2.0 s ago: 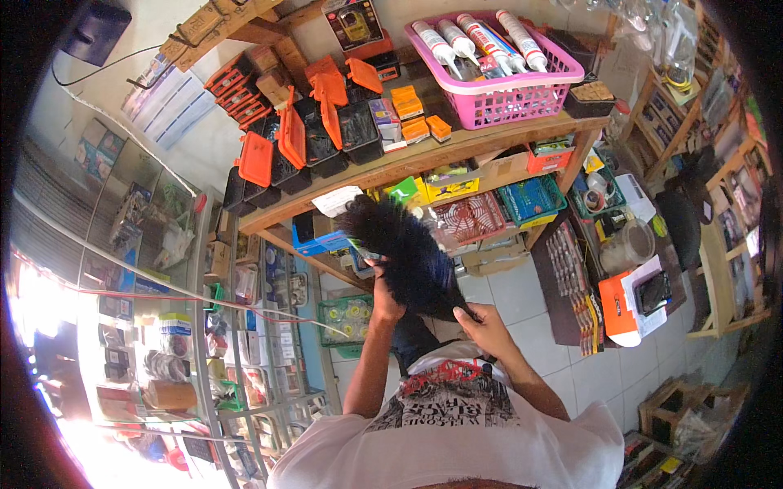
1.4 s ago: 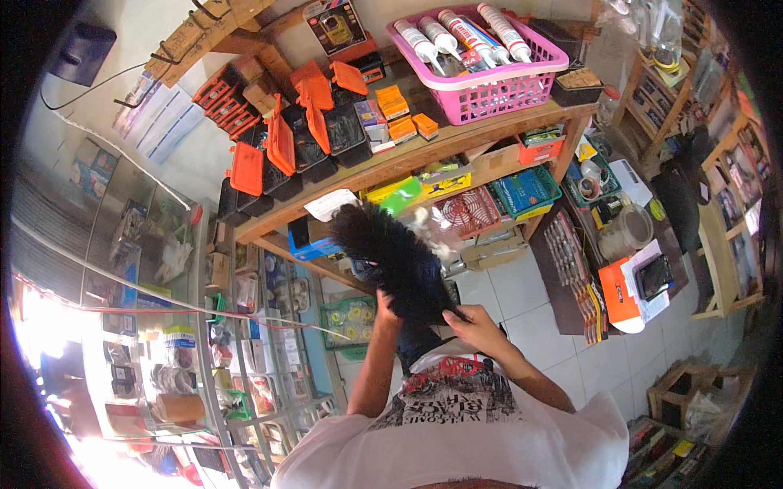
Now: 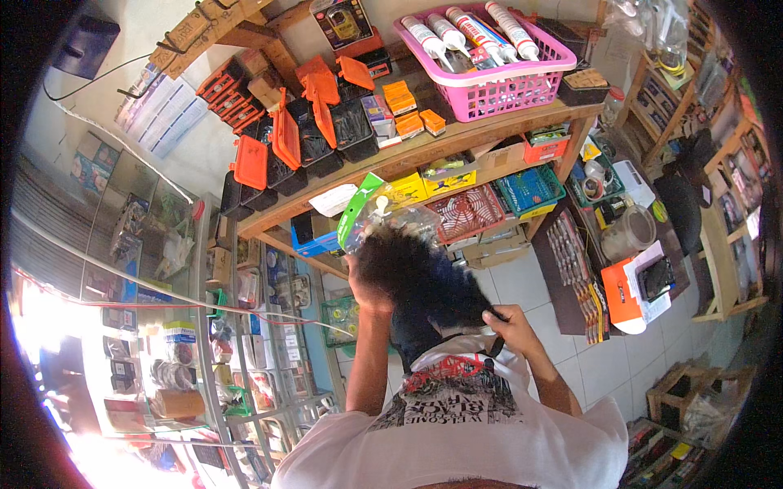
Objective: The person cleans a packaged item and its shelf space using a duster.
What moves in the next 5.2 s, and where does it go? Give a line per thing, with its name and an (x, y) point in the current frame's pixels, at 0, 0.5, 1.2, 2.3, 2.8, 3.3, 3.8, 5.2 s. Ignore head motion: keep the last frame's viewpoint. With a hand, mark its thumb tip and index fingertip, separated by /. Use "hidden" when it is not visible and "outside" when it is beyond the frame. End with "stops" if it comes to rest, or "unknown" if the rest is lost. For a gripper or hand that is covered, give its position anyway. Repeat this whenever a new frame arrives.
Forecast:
black and blue feather duster: (428, 281) (438, 269) (453, 242) (425, 263) (419, 262) (425, 247) (413, 265) (420, 298)
white faucet in green-topped bag: (382, 226) (370, 230) (392, 235) (413, 210) (415, 208) (414, 222) (415, 219) (376, 225)
left hand: (347, 252)/(366, 228) (336, 251)/(365, 221) (352, 252)/(388, 232) (364, 253)/(400, 233) (374, 249)/(402, 234) (376, 249)/(401, 232) (379, 253)/(404, 240) (338, 249)/(360, 236)
right hand: (484, 315)/(485, 326) (493, 309)/(496, 321) (496, 296)/(504, 314) (483, 299)/(496, 317) (473, 302)/(483, 317) (471, 301)/(479, 318) (465, 306)/(477, 324) (480, 316)/(494, 329)

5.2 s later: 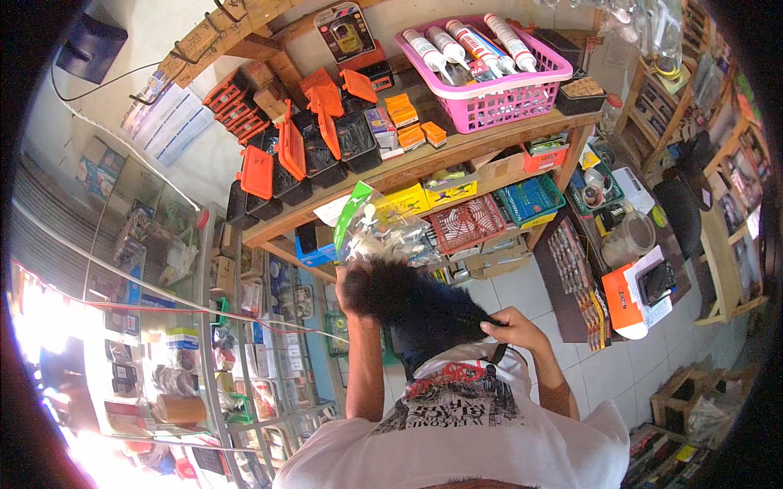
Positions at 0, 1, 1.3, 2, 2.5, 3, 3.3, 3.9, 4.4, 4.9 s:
black and blue feather duster: (422, 306) (522, 205) (530, 204) (448, 247) (414, 267) (459, 261) (418, 303) (422, 299) (427, 297) (431, 298)
white faucet in green-topped bag: (379, 235) (433, 244) (444, 251) (435, 237) (430, 231) (383, 249) (382, 236) (377, 232) stops
left hand: (343, 258)/(363, 245) (377, 259)/(423, 230) (392, 264)/(434, 235) (435, 264)/(460, 253) (400, 269)/(425, 254) (334, 281)/(373, 237) (330, 269)/(371, 223) (317, 272)/(360, 218) (320, 268)/(365, 213) (324, 267)/(368, 214)
right hand: (482, 323)/(495, 336) (497, 293)/(499, 284) (485, 286)/(494, 282) (480, 296)/(486, 278) (465, 315)/(467, 308) (489, 317)/(492, 331) (479, 325)/(484, 327) (481, 320)/(483, 324) (484, 324)/(488, 331) (486, 328)/(492, 339)

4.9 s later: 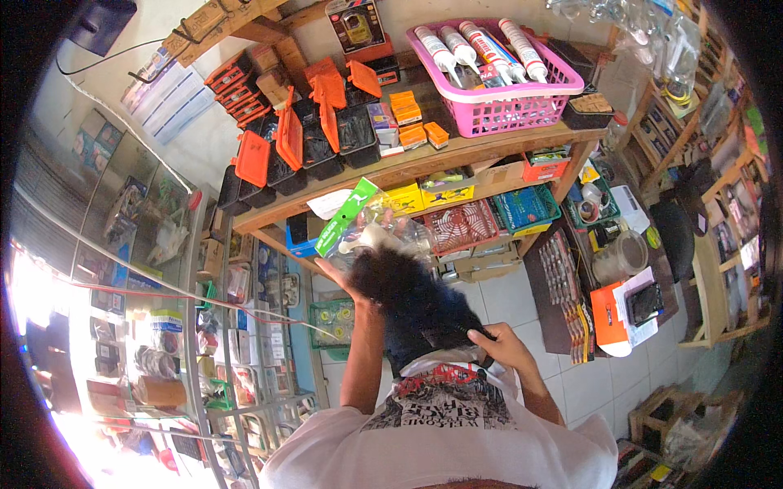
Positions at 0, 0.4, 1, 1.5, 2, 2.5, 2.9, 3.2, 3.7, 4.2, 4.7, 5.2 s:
black and blue feather duster: (418, 300) (413, 297) (420, 277) (401, 281) (390, 281) (389, 270) (404, 260) (407, 258) (423, 245) (421, 267) (429, 261) (449, 256)
white faucet in green-topped bag: (369, 230) (371, 229) hidden hidden (387, 225) (379, 220) (351, 252) (349, 256) (359, 241) (351, 236) (356, 239) (371, 236)
right hand: (471, 334)/(476, 346) (468, 333)/(473, 345) (466, 330)/(465, 336) (459, 333)/(453, 317) (446, 328)/(441, 310) (445, 322)/(441, 307) (447, 320)/(442, 308) (451, 313)/(445, 310) (460, 312)/(455, 313) (473, 320)/(467, 320) (475, 317)/(472, 319) (484, 315)/(480, 317)

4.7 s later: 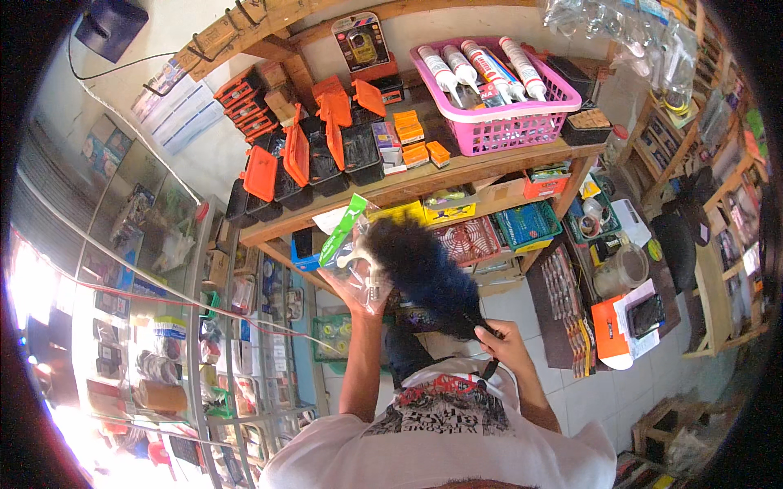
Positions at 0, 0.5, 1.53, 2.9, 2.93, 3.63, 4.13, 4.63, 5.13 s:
black and blue feather duster: (431, 276) (450, 272) (448, 293) (421, 282) (420, 285) (507, 111) (478, 63) (485, 67) (485, 67)
white faucet in green-topped bag: (360, 254) (374, 252) (393, 241) (396, 224) (397, 227) (391, 269) (363, 294) (363, 297) (374, 300)
left hand: (313, 265)/(357, 225) (326, 258)/(365, 226) (355, 255)/(395, 226) (359, 243)/(391, 214) (359, 246)/(391, 216) (346, 273)/(382, 240) (320, 322)/(345, 277) (318, 319)/(346, 283) (322, 296)/(365, 275)
right hand: (475, 332)/(472, 334) (484, 330)/(481, 332) (481, 323)/(488, 332) (477, 316)/(489, 324) (478, 313)/(489, 321) (532, 195)/(534, 158) (495, 85)/(499, 67) (505, 103)/(514, 72) (411, 309)/(409, 314)

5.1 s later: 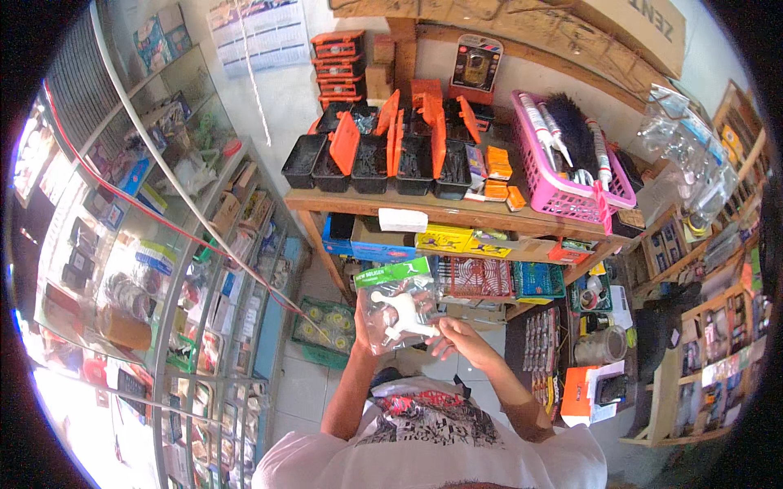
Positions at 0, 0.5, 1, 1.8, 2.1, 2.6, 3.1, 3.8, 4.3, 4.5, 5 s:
white faucet in green-topped bag: (400, 306) (390, 278) (392, 231) (389, 233) (377, 232) (388, 240) stops
white faucet in green-topped bag: hidden hidden hidden hidden hidden (414, 277) (422, 281) (408, 284) (419, 300) (411, 316) (422, 341)
left hand: (360, 288)/(408, 281) (349, 277)/(383, 274) (339, 309)/(363, 307) (327, 339)/(347, 334) (326, 341)/(346, 336) (319, 353)/(337, 350) (315, 365)/(331, 365) (317, 364)/(333, 365) (344, 339)/(357, 338) (379, 325)/(386, 322) (402, 328)/(412, 339)
right hand: (439, 326)/(430, 329) (417, 297)/(415, 301) (403, 228)/(406, 231) (400, 231)/(405, 236) (390, 221)/(402, 214) (417, 282)/(423, 290) (427, 287)/(442, 283) (422, 279)/(436, 280) (432, 316)/(438, 316) (428, 336)/(433, 331) (450, 327)/(444, 334)

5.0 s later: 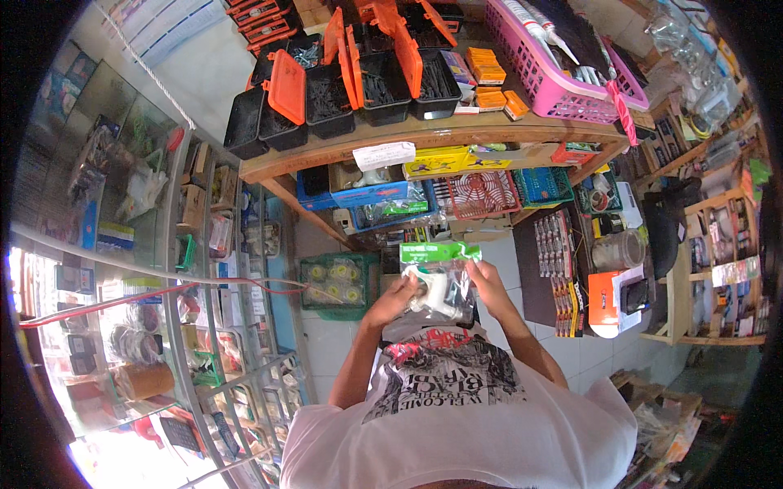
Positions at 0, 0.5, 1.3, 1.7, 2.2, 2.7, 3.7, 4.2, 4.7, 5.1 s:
white faucet in green-topped bag: (439, 284) (425, 285) (404, 267) (403, 259) (383, 262) (446, 284) (448, 288) (446, 285) (438, 293) (433, 294)
left hand: (414, 275)/(427, 282) (394, 283)/(411, 289) (371, 269)/(390, 265) (368, 269)/(396, 257) (347, 266)/(379, 249) (422, 295)/(434, 278) (425, 316)/(432, 290) (423, 314)/(435, 290) (407, 278)/(431, 278) (401, 281)/(433, 279)
right hand: (467, 263)/(461, 271) (446, 246)/(439, 249) (426, 290)/(422, 277) (430, 273)/(424, 265) (619, 150)/(608, 161) (415, 251)/(424, 243) (416, 252)/(430, 244) (412, 245)/(421, 240) (398, 260)/(409, 253) (419, 257)/(433, 251)

